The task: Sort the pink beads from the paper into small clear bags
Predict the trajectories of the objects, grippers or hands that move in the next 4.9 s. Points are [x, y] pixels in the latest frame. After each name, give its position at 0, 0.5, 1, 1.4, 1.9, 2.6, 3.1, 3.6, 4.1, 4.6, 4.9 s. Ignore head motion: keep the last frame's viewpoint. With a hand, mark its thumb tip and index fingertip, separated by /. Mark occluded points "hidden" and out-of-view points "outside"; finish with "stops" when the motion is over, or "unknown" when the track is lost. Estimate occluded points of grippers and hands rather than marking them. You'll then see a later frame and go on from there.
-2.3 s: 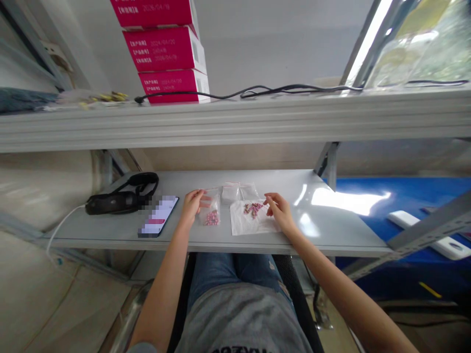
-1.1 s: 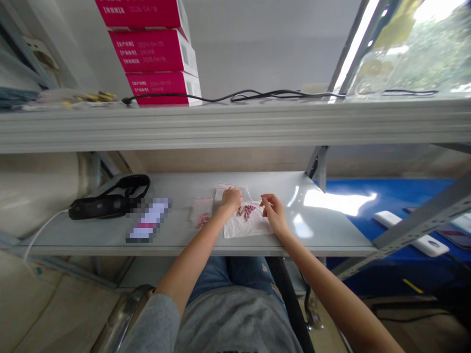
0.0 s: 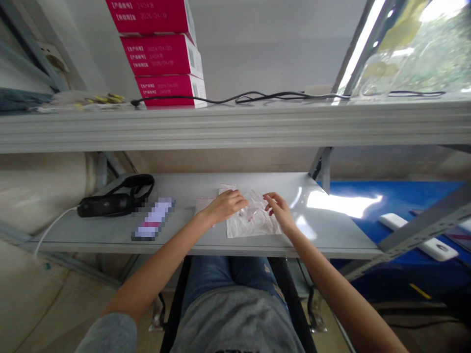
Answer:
small clear zip bag: [252, 201] [246, 207] [242, 208] [242, 211] [242, 213] stops
left hand: [239, 205]/[244, 208] [254, 220]/[249, 200] [249, 218]/[244, 195] [249, 222]/[248, 205] [250, 224]/[248, 206] [251, 226]/[249, 207] [250, 227]/[248, 208] [251, 229]/[249, 207] stops
right hand: [267, 197]/[263, 198] [252, 205]/[252, 212] [253, 212]/[254, 214] [253, 222]/[254, 221] [253, 221]/[255, 218] [255, 213]/[254, 215] stops

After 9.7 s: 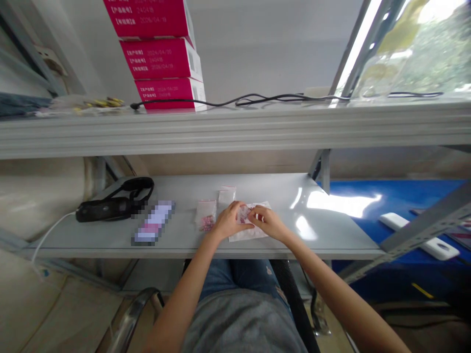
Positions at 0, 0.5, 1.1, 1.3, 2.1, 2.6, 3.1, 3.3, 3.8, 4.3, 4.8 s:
small clear zip bag: [244, 214] [249, 209] [247, 214] [249, 215] [251, 219] [205, 208] [207, 212] [204, 214] stops
small clear zip bag: [227, 196] [227, 196] [227, 196] [227, 196] [227, 196] [227, 196] [227, 196] [227, 196] [228, 197] [249, 205] [249, 210]
left hand: [252, 227]/[247, 207] [244, 204]/[244, 206] [244, 208]/[243, 212] [248, 208]/[247, 211] [251, 213]/[252, 214] [197, 195]/[196, 198] [213, 198]/[213, 192] [228, 204]/[231, 201] [227, 203]/[231, 204] [241, 206]/[246, 204] [256, 221]/[253, 200]
right hand: [251, 218]/[250, 222] [257, 208]/[252, 201] [257, 207]/[255, 214] [258, 206]/[257, 213] [258, 209]/[255, 213] [264, 204]/[261, 207] [271, 201]/[267, 204] [268, 202]/[266, 205] [265, 204]/[263, 208] [265, 203]/[262, 205] [253, 208]/[254, 215]

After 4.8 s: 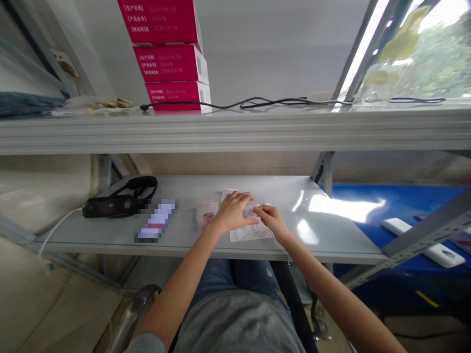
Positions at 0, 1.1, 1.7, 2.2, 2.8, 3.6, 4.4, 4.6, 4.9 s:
right hand: [254, 208]/[255, 215] [267, 214]/[264, 207] [265, 211]/[263, 210] [255, 212]/[251, 213] [262, 212]/[263, 212] [261, 208]/[260, 208] [260, 208]/[259, 209] [255, 212]/[254, 214] [261, 208]/[260, 209]

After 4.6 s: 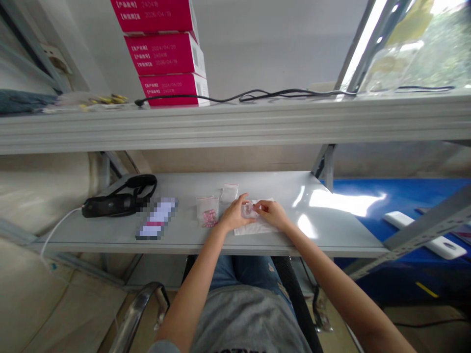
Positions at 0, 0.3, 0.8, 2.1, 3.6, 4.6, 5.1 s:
left hand: [254, 222]/[249, 195] [254, 222]/[248, 195] [254, 221]/[248, 195] [253, 221]/[248, 195] [254, 220]/[248, 194] [247, 194]/[246, 198] [247, 197]/[247, 202]
right hand: [256, 208]/[255, 210] [262, 204]/[261, 205] [262, 206]/[262, 206] [262, 211]/[261, 211] [255, 200]/[255, 202] [260, 198]/[258, 187] [259, 198]/[256, 205]

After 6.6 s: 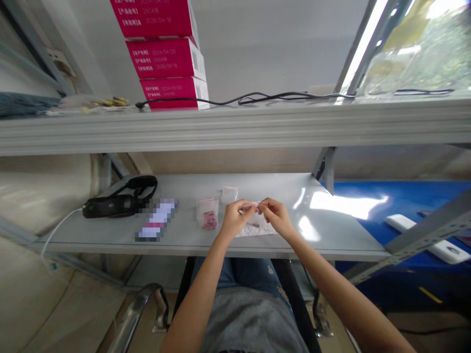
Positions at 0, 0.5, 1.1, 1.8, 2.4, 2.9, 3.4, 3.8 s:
small clear zip bag: [255, 217] [254, 216] [206, 203] [206, 207] stops
small clear zip bag: [230, 194] [230, 194] [230, 194] [230, 194] [230, 195] [250, 191] [246, 202] [254, 212]
left hand: [256, 206]/[255, 210] [250, 204]/[255, 208] [199, 186]/[202, 191] [225, 198]/[226, 193] [231, 202]/[235, 206] [239, 189]/[236, 183] [237, 193]/[235, 187] [263, 227]/[258, 207]
right hand: [260, 205]/[259, 211] [262, 203]/[258, 207] [269, 197]/[261, 197] [270, 197]/[264, 199] [270, 197]/[265, 200] [268, 197]/[265, 195] [261, 203]/[262, 208] [256, 205]/[259, 211]

